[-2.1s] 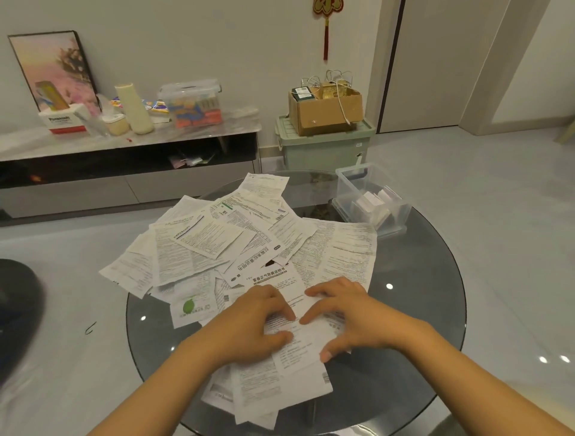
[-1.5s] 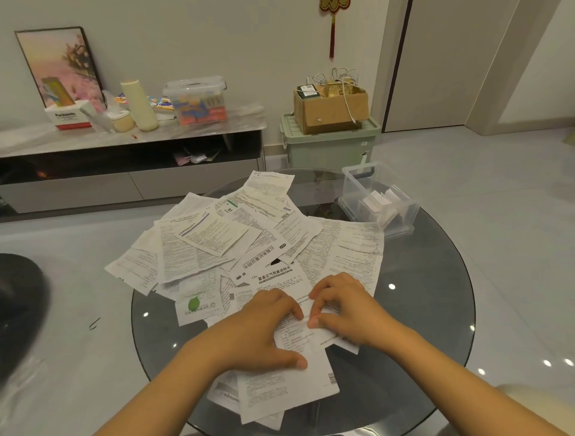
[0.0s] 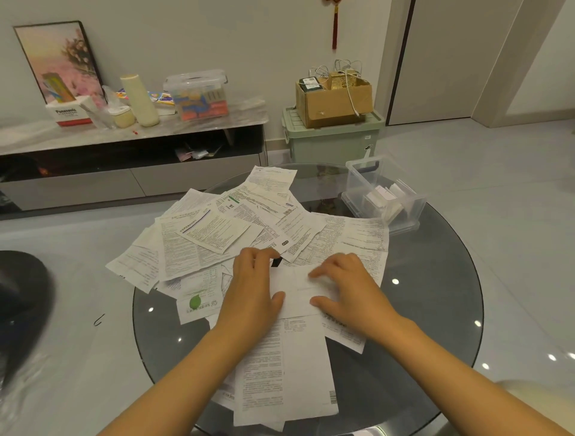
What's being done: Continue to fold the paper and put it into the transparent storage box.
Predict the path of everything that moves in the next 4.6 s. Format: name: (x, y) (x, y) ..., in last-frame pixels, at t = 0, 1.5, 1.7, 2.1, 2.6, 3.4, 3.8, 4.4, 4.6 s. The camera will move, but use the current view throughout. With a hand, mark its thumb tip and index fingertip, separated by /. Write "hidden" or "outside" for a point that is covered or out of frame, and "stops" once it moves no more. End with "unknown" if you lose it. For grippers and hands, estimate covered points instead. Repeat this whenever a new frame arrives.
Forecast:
small white leaflet with black title: (293, 291) (305, 293) (305, 294) (313, 309) (311, 290) (316, 277) (335, 266) (380, 208) (400, 183)
left hand: (286, 285)/(281, 248) (297, 296)/(295, 259) (296, 293)/(297, 270) (327, 328)/(322, 298) (307, 293)/(309, 291) (308, 273)/(310, 256) (330, 249)/(322, 235) (371, 201)/(375, 199) (383, 181)/(388, 176)
right hand: (309, 295)/(306, 265) (316, 294)/(312, 267) (320, 294)/(314, 275) (332, 314)/(322, 309) (326, 292)/(312, 274) (322, 277)/(323, 251) (330, 269)/(330, 255) (387, 211)/(381, 212) (415, 181)/(410, 180)

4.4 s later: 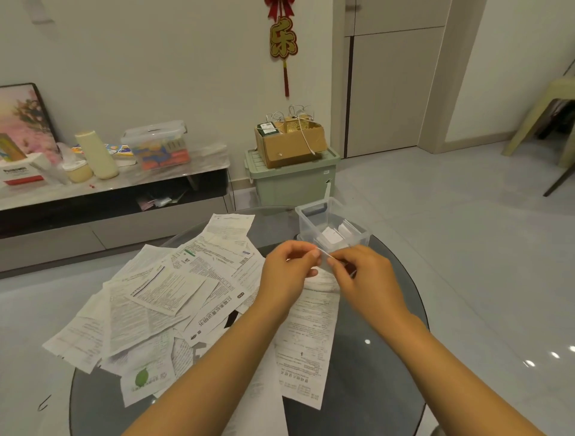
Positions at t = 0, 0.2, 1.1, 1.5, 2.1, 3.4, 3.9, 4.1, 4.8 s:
small white leaflet with black title: (323, 254) (340, 228) (329, 230) hidden hidden hidden hidden hidden hidden
long double-sided printed leaflet: (261, 400) (261, 400) (261, 400) (261, 400) (262, 405) (270, 355) (271, 329) (272, 336) (279, 339)
left hand: (314, 249)/(317, 246) (324, 227)/(328, 222) (316, 237)/(325, 225) (305, 255)/(315, 240) (256, 374)/(268, 351) (264, 380)/(260, 370) (256, 339)/(239, 310) (260, 356)/(229, 291) (260, 341)/(266, 337)
right hand: (330, 257)/(325, 258) (352, 225)/(348, 224) (333, 226)/(338, 221) (324, 238)/(321, 236) (292, 343)/(285, 335) (281, 372)/(291, 368) (284, 338)/(293, 298) (283, 348)/(291, 290) (281, 340)/(274, 330)

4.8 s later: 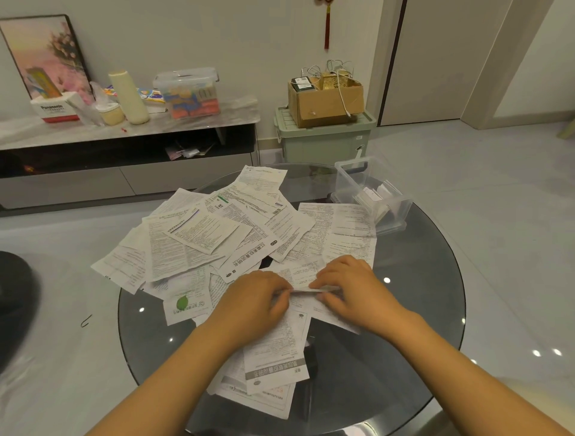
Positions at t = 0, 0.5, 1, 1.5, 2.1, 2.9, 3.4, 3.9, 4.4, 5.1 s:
long double-sided printed leaflet: (304, 291) (302, 289) (310, 312) (296, 290) (287, 302) (339, 246) (373, 207) (365, 197) (365, 201) hidden
leaflet with gray title band: (275, 352) (275, 352) (275, 352) (275, 352) (275, 352) (275, 352) (275, 352) hidden hidden (280, 335)
left hand: (293, 286)/(297, 284) (288, 295)/(284, 263) (322, 340)/(317, 294) (300, 290)/(300, 286) (285, 290)/(284, 267) (336, 233)/(342, 227) (369, 183)/(377, 176) (356, 185)/(365, 181) (355, 190)/(365, 181) (284, 312)/(282, 288)
right hand: (313, 289)/(305, 280) (318, 289)/(316, 265) (327, 304)/(321, 301) (315, 284)/(305, 273) (297, 313)/(291, 294) (357, 240)/(349, 233) (395, 192)/(390, 192) (384, 178)/(383, 182) (379, 181)/(383, 188) (304, 288)/(300, 279)

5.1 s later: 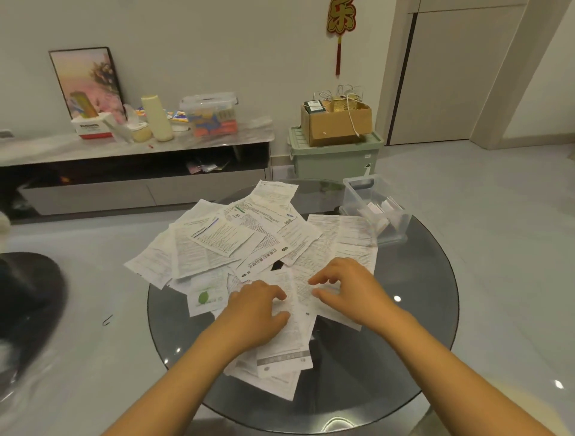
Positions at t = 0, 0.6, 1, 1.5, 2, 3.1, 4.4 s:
leaflet with gray title band: (286, 331) (284, 331) (285, 322) (289, 307) (286, 301) (290, 300) (287, 306)
left hand: (290, 308)/(289, 289) (286, 371)/(295, 299) (289, 370)/(298, 307) (279, 293)/(270, 310) (279, 298)/(269, 259) (280, 301)/(281, 268) (291, 300)/(289, 302)
right hand: (308, 288)/(304, 281) (300, 369)/(279, 325) (290, 340)/(290, 331) (309, 271)/(300, 296) (290, 308)/(295, 273) (295, 296)/(293, 276) (290, 292)/(286, 293)

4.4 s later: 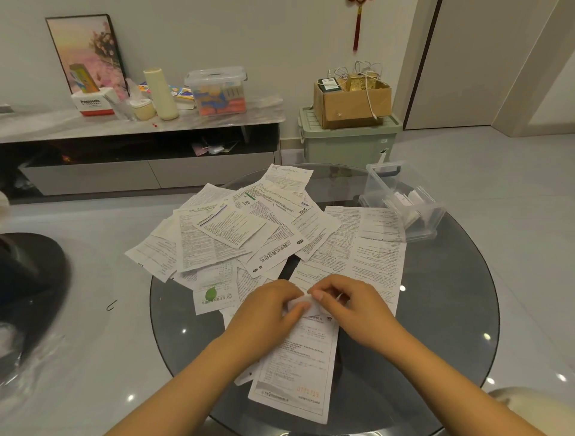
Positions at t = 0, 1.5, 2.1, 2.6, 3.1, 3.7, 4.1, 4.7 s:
leaflet with gray title band: (304, 304) (369, 248) (430, 176) (419, 189) (413, 189) (411, 198) hidden hidden
white leaflet with orange mark: (296, 369) (296, 369) (296, 369) (296, 369) (296, 369) (296, 369) (296, 369) (295, 353)
left hand: (311, 300)/(308, 301) (364, 235)/(363, 233) (403, 190)/(404, 183) (397, 193)/(401, 186) (396, 194)/(400, 187) (398, 193)/(403, 186) (397, 196)/(399, 184) (329, 321)/(330, 310)
right hand: (311, 291)/(307, 293) (379, 235)/(376, 245) (440, 173)/(439, 184) (429, 176)/(431, 180) (420, 178)/(426, 180) (424, 190)/(429, 190) (420, 185)/(412, 184) (355, 289)/(347, 281)

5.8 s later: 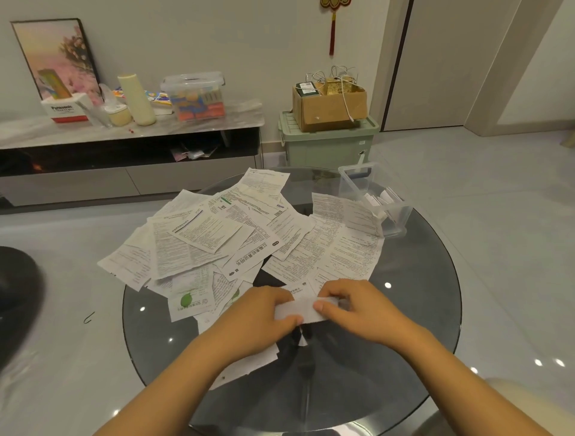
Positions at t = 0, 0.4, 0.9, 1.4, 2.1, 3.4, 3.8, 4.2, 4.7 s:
white leaflet with orange mark: (304, 307) (298, 303) (304, 312) (298, 303) (289, 315) (295, 312) (296, 300) (314, 278) (350, 235)
left hand: (301, 312)/(294, 316) (295, 309)/(289, 283) (316, 336)/(305, 304) (294, 308)/(285, 309) (280, 321)/(289, 302) (297, 315)/(297, 300) (291, 296)/(294, 298) (310, 270)/(311, 268) (350, 221)/(353, 217)
right hand: (313, 302)/(317, 309) (309, 308)/(308, 274) (316, 308)/(311, 302) (310, 301)/(295, 289) (285, 337)/(282, 309) (295, 317)/(292, 300) (303, 296)/(301, 299) (327, 270)/(322, 270) (365, 225)/(361, 226)

